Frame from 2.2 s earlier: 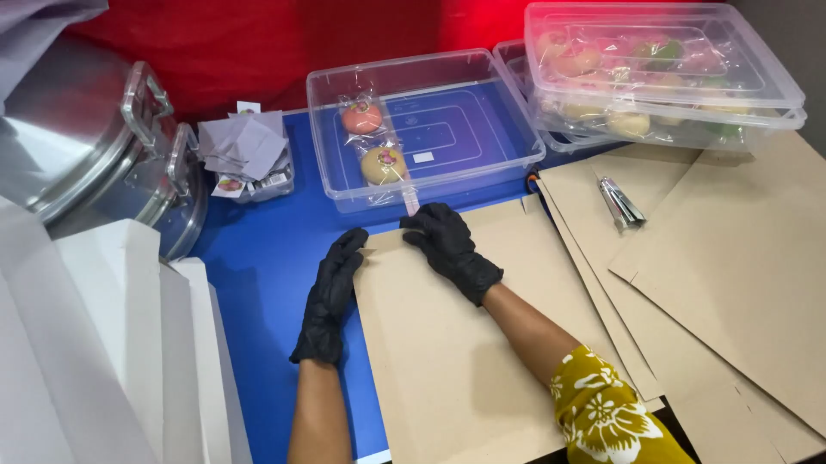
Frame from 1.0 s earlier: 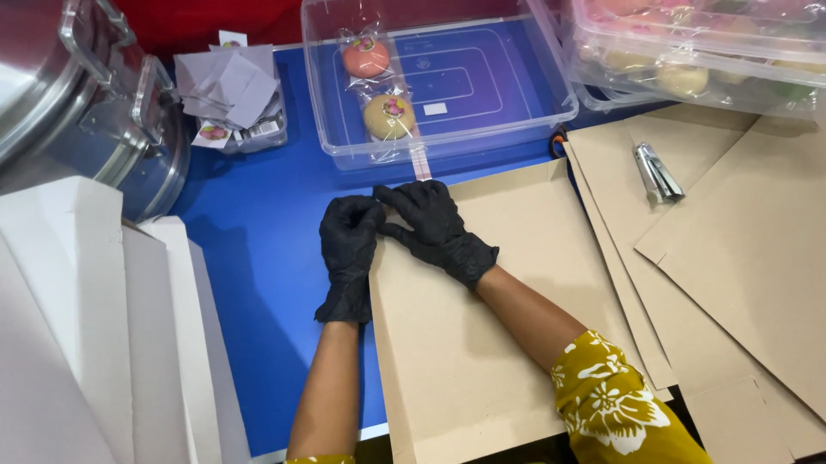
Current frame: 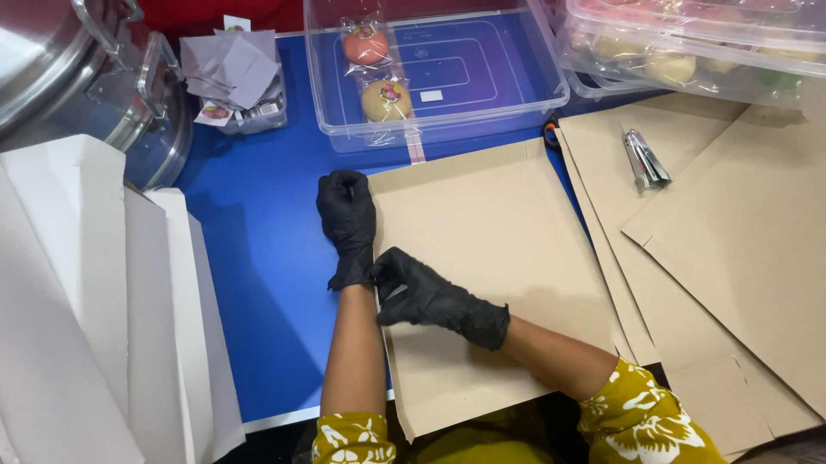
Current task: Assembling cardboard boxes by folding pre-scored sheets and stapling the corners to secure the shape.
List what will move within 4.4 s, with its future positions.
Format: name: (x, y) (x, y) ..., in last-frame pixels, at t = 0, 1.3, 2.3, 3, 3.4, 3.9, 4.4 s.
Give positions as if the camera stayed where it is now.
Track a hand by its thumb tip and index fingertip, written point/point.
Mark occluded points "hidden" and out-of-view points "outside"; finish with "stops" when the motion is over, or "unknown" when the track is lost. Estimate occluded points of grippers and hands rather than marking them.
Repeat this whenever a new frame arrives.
small metal stapler: (644, 159) (644, 159) (644, 159) (644, 159) (661, 171) (618, 136) (397, 181)
right hand: (376, 321)/(375, 278) (376, 185)/(375, 171) (360, 185)/(368, 175) (371, 189)/(369, 159) (579, 126)/(591, 96) (620, 147)/(624, 128) (423, 185)/(378, 170)

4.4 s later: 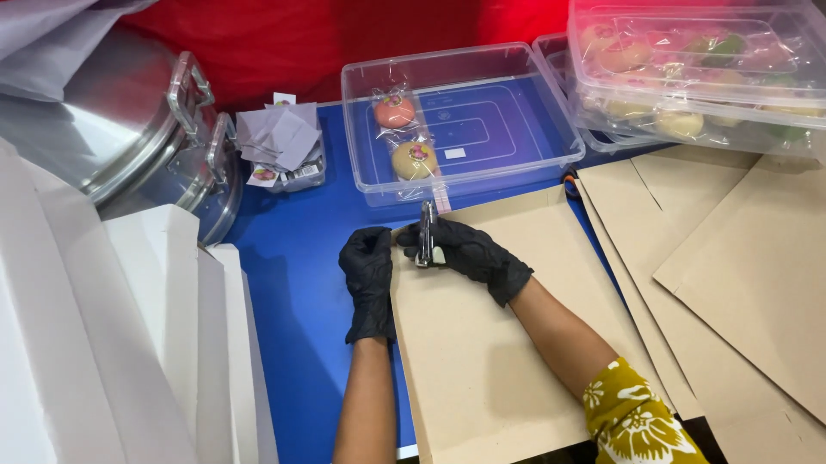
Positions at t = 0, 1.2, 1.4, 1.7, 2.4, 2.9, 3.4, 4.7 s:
small metal stapler: (427, 236) (425, 241) (420, 248) (422, 238) (442, 204) (401, 210) (395, 217) (397, 221)
left hand: (386, 231)/(380, 229) (386, 235)/(341, 209) (384, 235)/(347, 211) (384, 237)/(355, 216) (384, 242)/(359, 216) (383, 245)/(362, 218) (384, 242)/(360, 220) (386, 242)/(355, 212)
right hand: (452, 239)/(410, 226) (413, 230)/(400, 218) (411, 233)/(397, 220) (420, 227)/(402, 222) (428, 220)/(429, 189) (391, 228)/(391, 203) (388, 232)/(386, 218) (386, 234)/(390, 226)

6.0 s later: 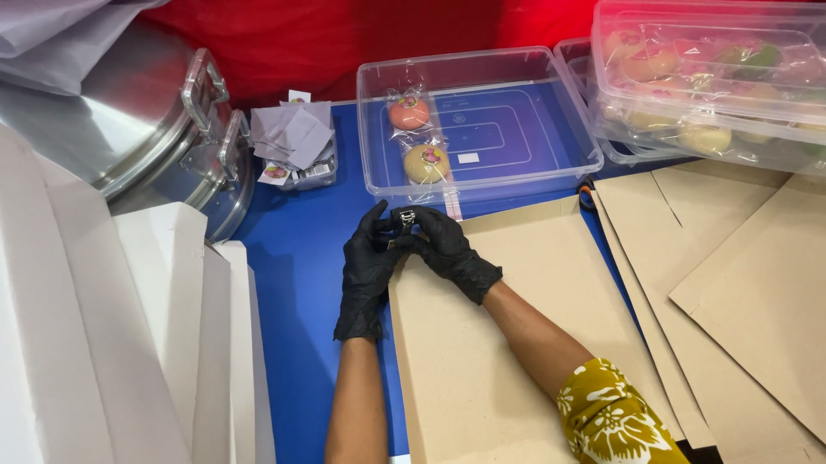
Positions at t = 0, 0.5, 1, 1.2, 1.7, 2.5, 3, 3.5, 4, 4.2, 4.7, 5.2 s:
tan pre-scored cardboard box sheet: (523, 338) (524, 338) (522, 335) (522, 334) (523, 334) (527, 355) (543, 350) (769, 159) (779, 300) stops
small metal stapler: (404, 223) (405, 224) (407, 222) (407, 218) (449, 189) (490, 191) (514, 171) (539, 173) (556, 175) (497, 336) (474, 232) (435, 235)
left hand: (409, 245)/(382, 201) (412, 246)/(388, 201) (407, 249)/(388, 206) (400, 238)/(383, 214) (399, 235)/(387, 217) (408, 247)/(404, 222) (365, 233)/(386, 217) (396, 222)/(407, 213) (408, 223)/(411, 210) (407, 223)/(411, 211) (411, 222)/(421, 209) (440, 259)/(435, 230)
right hand: (398, 235)/(401, 216) (397, 238)/(397, 220) (398, 236)/(402, 229) (398, 233)/(402, 224) (433, 194)/(438, 174) (464, 223)/(470, 191) (512, 202)/(491, 161) (587, 19)/outside (593, 247)/(587, 223) (584, 302)/(576, 276) (477, 263)/(476, 243) (416, 196)/(429, 187)

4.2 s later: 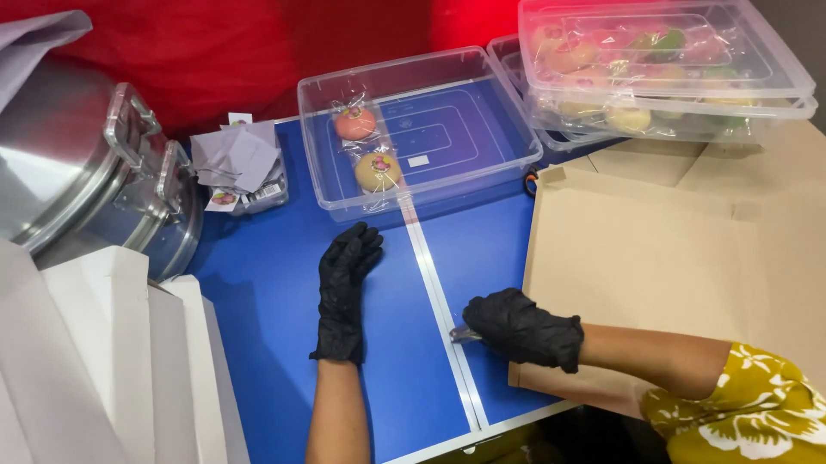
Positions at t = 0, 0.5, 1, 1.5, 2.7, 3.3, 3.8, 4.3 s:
small metal stapler: (466, 334) (426, 239) (390, 246) (373, 240) (381, 241) (382, 237) (378, 238) (386, 241)
left hand: (359, 237)/(362, 225) (363, 236)/(372, 221) (399, 267)/(391, 240) (376, 231)/(378, 231) (376, 239)/(379, 243) (397, 257)/(385, 240) (368, 239)/(389, 256) (387, 274)/(371, 241)
right hand: (542, 289)/(532, 266) (433, 268)/(430, 248) (364, 210)/(377, 199) (393, 236)/(386, 227) (392, 250)/(407, 253) (388, 268)/(404, 259) (393, 248)/(410, 263) (413, 228)/(417, 235)

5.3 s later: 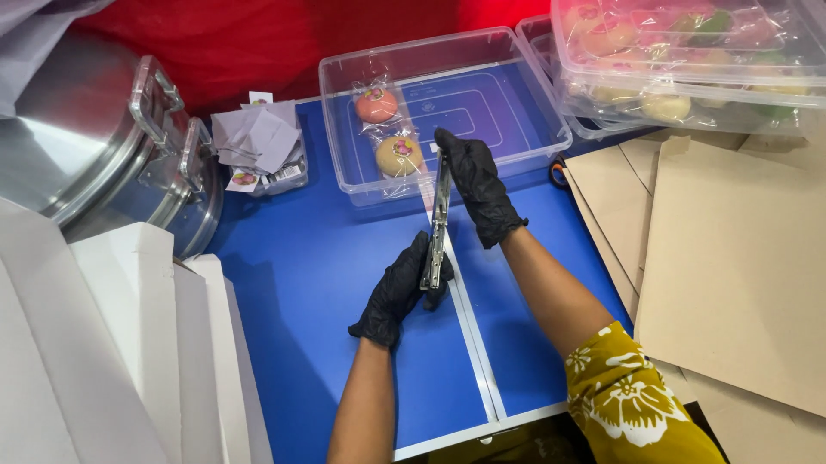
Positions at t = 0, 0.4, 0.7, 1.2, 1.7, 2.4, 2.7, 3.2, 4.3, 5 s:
small metal stapler: (438, 226) (432, 233) (412, 238) (430, 248) (416, 229) (359, 207) (364, 210) (370, 215) (395, 219) (398, 217)
left hand: (437, 265)/(436, 236) (420, 242)/(453, 251) (388, 234)/(422, 239) (431, 266)/(434, 236) (413, 238)/(424, 225) (362, 214)/(387, 215) (364, 218)/(390, 221) (372, 218)/(396, 222) (394, 220)/(417, 223) (411, 236)/(409, 216)
right hand: (442, 132)/(435, 155) (438, 154)/(433, 172) (451, 176)/(440, 177) (458, 181)/(451, 198) (462, 181)/(469, 172) (393, 256)/(390, 235) (406, 250)/(400, 235) (403, 264)/(395, 255) (413, 252)/(409, 245) (411, 249)/(405, 243)

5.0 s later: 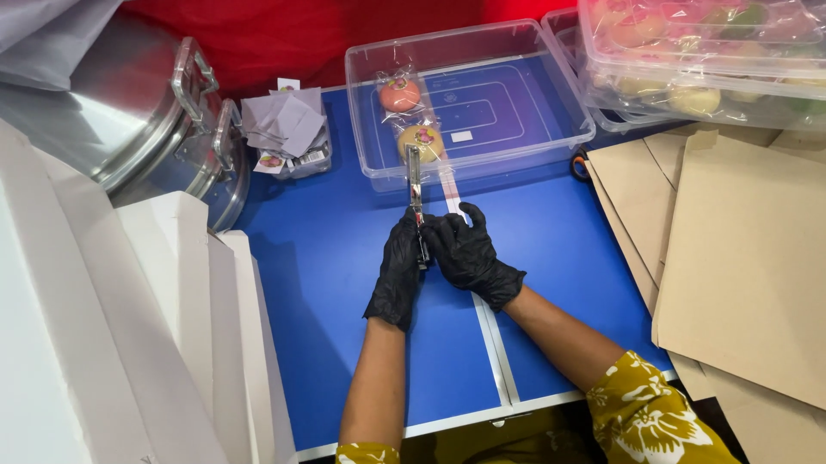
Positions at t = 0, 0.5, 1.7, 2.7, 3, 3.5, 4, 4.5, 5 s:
small metal stapler: (417, 206) (410, 201) (381, 191) (401, 206) (402, 208) (406, 210) (416, 211) (427, 210) (430, 211)
left hand: (428, 226)/(427, 206) (409, 215)/(429, 209) (412, 209)/(414, 203) (397, 209)/(419, 216) (397, 215)/(422, 219) (400, 212)/(426, 213) (423, 221)/(448, 221) (441, 215)/(455, 215) (444, 228)/(449, 206)
right hand: (429, 238)/(423, 231) (424, 248)/(420, 240) (414, 243)/(412, 225) (435, 244)/(426, 231) (442, 253)/(430, 241) (442, 265)/(434, 252) (430, 258)/(433, 245) (439, 241)/(436, 231) (445, 232)/(445, 226)

